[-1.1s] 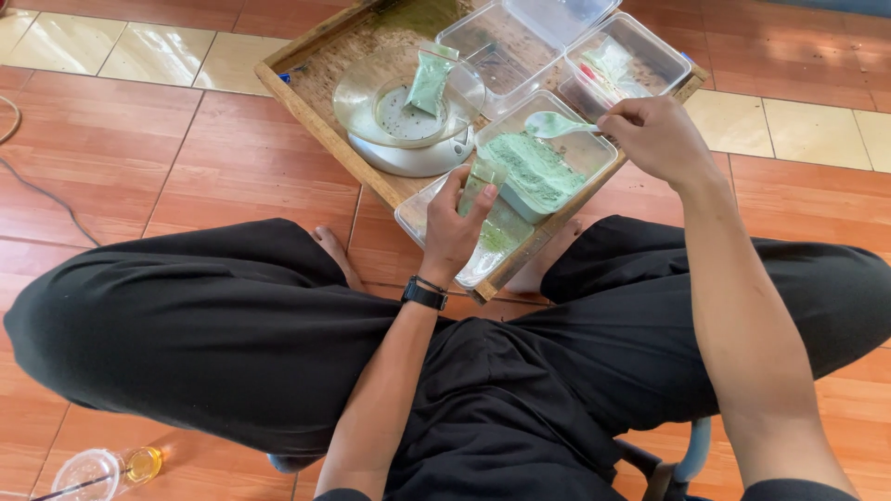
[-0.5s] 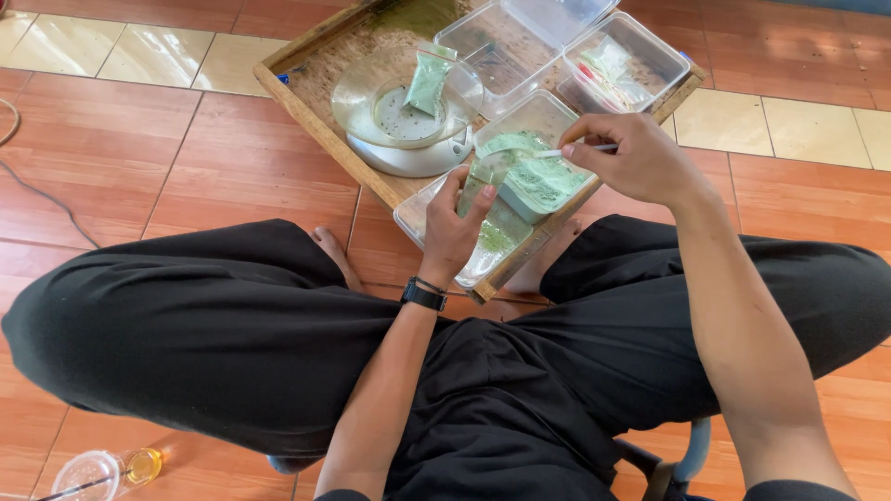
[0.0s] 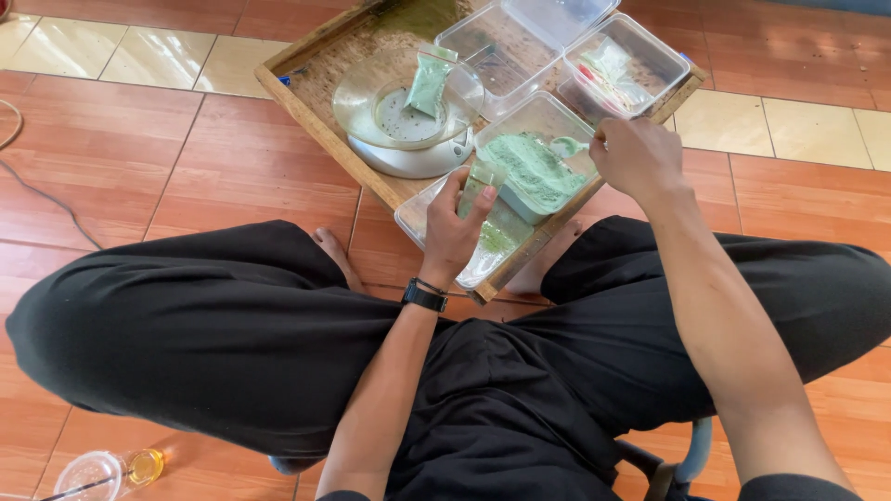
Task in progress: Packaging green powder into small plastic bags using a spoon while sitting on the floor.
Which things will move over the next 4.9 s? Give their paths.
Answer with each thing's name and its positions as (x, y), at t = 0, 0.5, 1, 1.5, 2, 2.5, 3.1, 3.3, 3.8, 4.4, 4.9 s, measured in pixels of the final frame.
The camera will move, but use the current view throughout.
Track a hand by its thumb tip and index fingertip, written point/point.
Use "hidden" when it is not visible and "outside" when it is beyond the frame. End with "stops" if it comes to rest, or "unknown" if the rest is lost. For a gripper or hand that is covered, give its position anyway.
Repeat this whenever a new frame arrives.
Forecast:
white plastic spoon: (582, 146) (585, 141) (551, 136) (582, 130) (587, 143) (555, 132) (581, 131) (582, 137) (585, 137) (560, 143) (580, 130)
right hand: (597, 145)/(602, 146) (612, 135)/(609, 143) (587, 135)/(574, 138) (604, 133)/(606, 132) (609, 133)/(608, 140) (592, 129)/(578, 133) (603, 130)/(607, 131) (601, 135)/(604, 137) (610, 132)/(609, 136) (589, 138)/(580, 142) (606, 125)/(606, 124)

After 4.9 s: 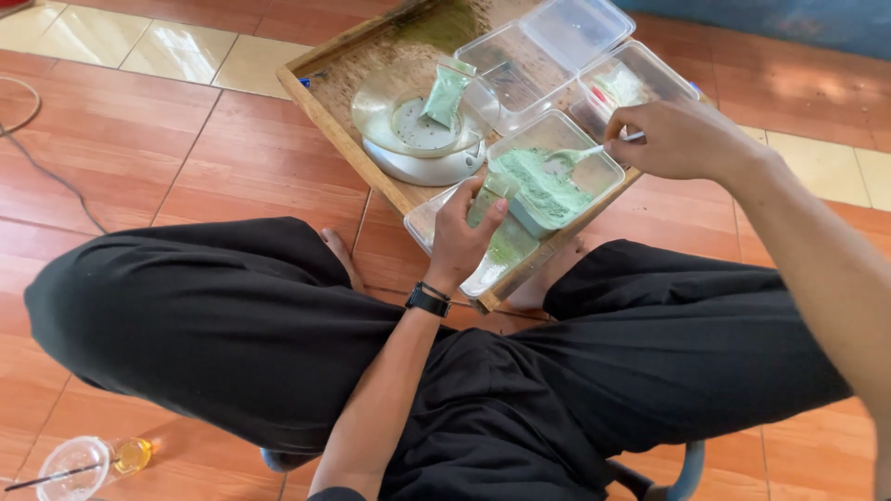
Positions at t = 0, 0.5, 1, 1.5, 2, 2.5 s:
white plastic spoon: (593, 149) (606, 147) (651, 142) (643, 133) (609, 165) (621, 160)
small clear plastic bag: (489, 199) (491, 200) (491, 210) (494, 212) stops
left hand: (505, 204)/(495, 183) (505, 208)/(498, 180) (503, 215)/(499, 191) (509, 215)/(503, 193) (502, 217)/(495, 197) (508, 223)/(500, 200)
right hand: (619, 146)/(619, 145) (627, 146)/(629, 129) (671, 132)/(675, 129) (674, 110)/(670, 115) (628, 148)/(626, 152) (666, 136)/(655, 145)

